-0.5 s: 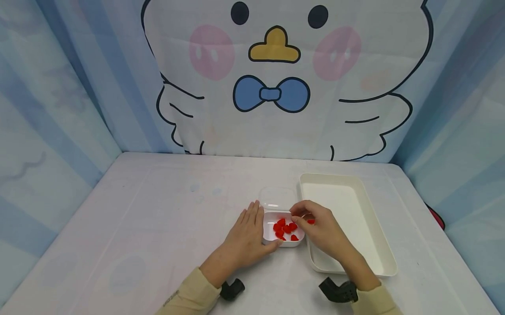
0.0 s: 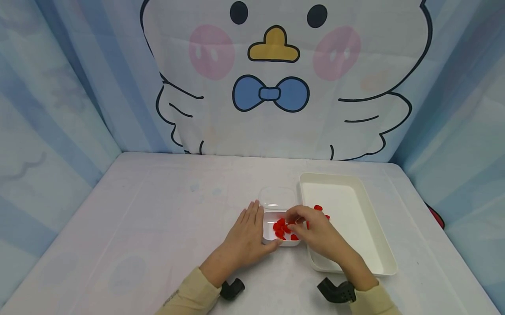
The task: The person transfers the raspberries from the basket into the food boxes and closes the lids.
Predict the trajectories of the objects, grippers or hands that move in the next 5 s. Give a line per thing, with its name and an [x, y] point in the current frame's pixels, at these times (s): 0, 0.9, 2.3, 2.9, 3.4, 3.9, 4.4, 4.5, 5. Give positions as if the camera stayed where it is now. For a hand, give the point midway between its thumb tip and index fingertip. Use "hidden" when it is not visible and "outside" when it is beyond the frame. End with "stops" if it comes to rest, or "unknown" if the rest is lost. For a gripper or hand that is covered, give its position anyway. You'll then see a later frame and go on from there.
right hand: [288, 222] [295, 216] [327, 202] [326, 206] [324, 212] [324, 215] [325, 214] [325, 214] [325, 210]

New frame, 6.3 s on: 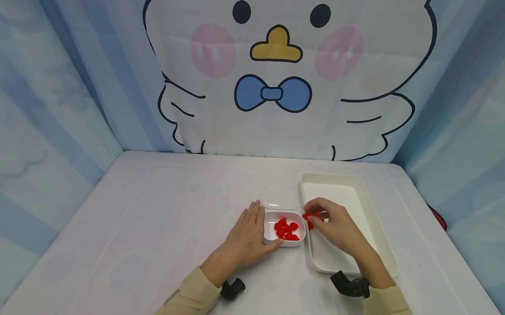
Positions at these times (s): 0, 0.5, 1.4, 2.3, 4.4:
red raspberry: [306, 216] [300, 221] [296, 232] stops
right hand: [307, 213] [300, 217] [304, 214] [323, 204] [325, 214]

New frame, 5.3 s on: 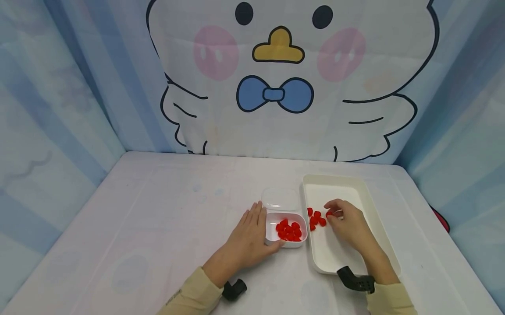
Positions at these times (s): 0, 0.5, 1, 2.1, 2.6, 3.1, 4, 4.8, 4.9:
red raspberry: [330, 214] [328, 211] [325, 208] [305, 211] [297, 215] [292, 217] [290, 221] stops
right hand: [327, 211] [327, 208] [324, 205] [304, 209] [295, 213] [290, 217] [303, 209] [320, 202] [321, 203]

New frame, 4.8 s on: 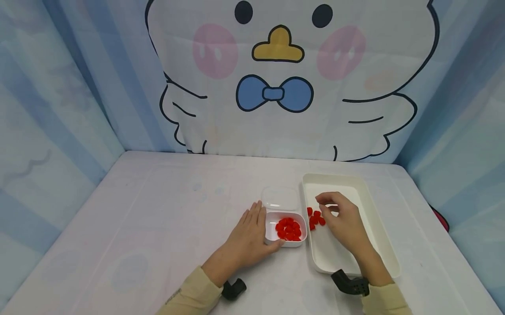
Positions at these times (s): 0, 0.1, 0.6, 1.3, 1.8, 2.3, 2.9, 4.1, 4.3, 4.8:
red raspberry: [322, 221] [322, 221] [322, 221] [322, 222] [321, 222] [321, 221] [321, 219] [323, 213] [321, 210] [316, 208]
right hand: [320, 202] [321, 202] [322, 205] [322, 210] [321, 212] [320, 214] [320, 214] [324, 209] [322, 206] [318, 204]

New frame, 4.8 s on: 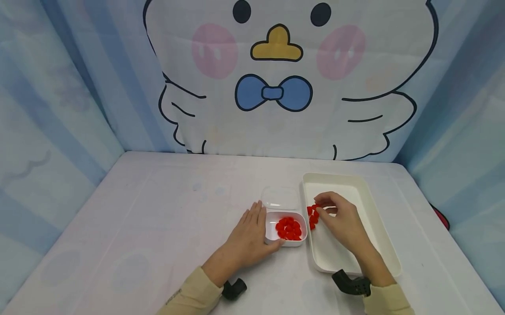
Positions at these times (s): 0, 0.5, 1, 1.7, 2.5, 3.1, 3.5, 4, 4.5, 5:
red raspberry: [316, 207] [305, 210] [295, 214] [287, 222] [286, 224] hidden hidden hidden hidden hidden
right hand: [317, 203] [307, 206] [296, 211] [287, 217] [289, 216] [304, 207] [314, 203] [318, 204] [318, 208] [318, 211]

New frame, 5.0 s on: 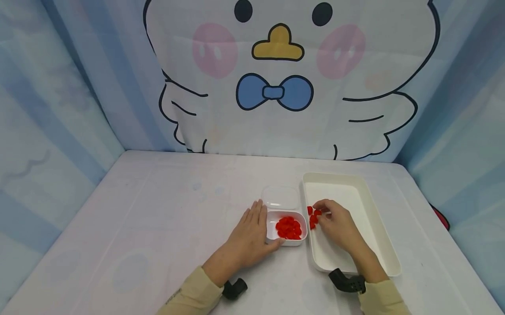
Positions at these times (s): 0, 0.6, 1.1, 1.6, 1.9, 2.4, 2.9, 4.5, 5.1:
red raspberry: [317, 213] [318, 214] [319, 218] [320, 214] [319, 211] [315, 209] [307, 213] [296, 224] [296, 224]
right hand: [318, 210] [318, 211] [318, 212] [320, 207] [320, 205] [316, 204] [307, 208] [299, 217] [310, 206]

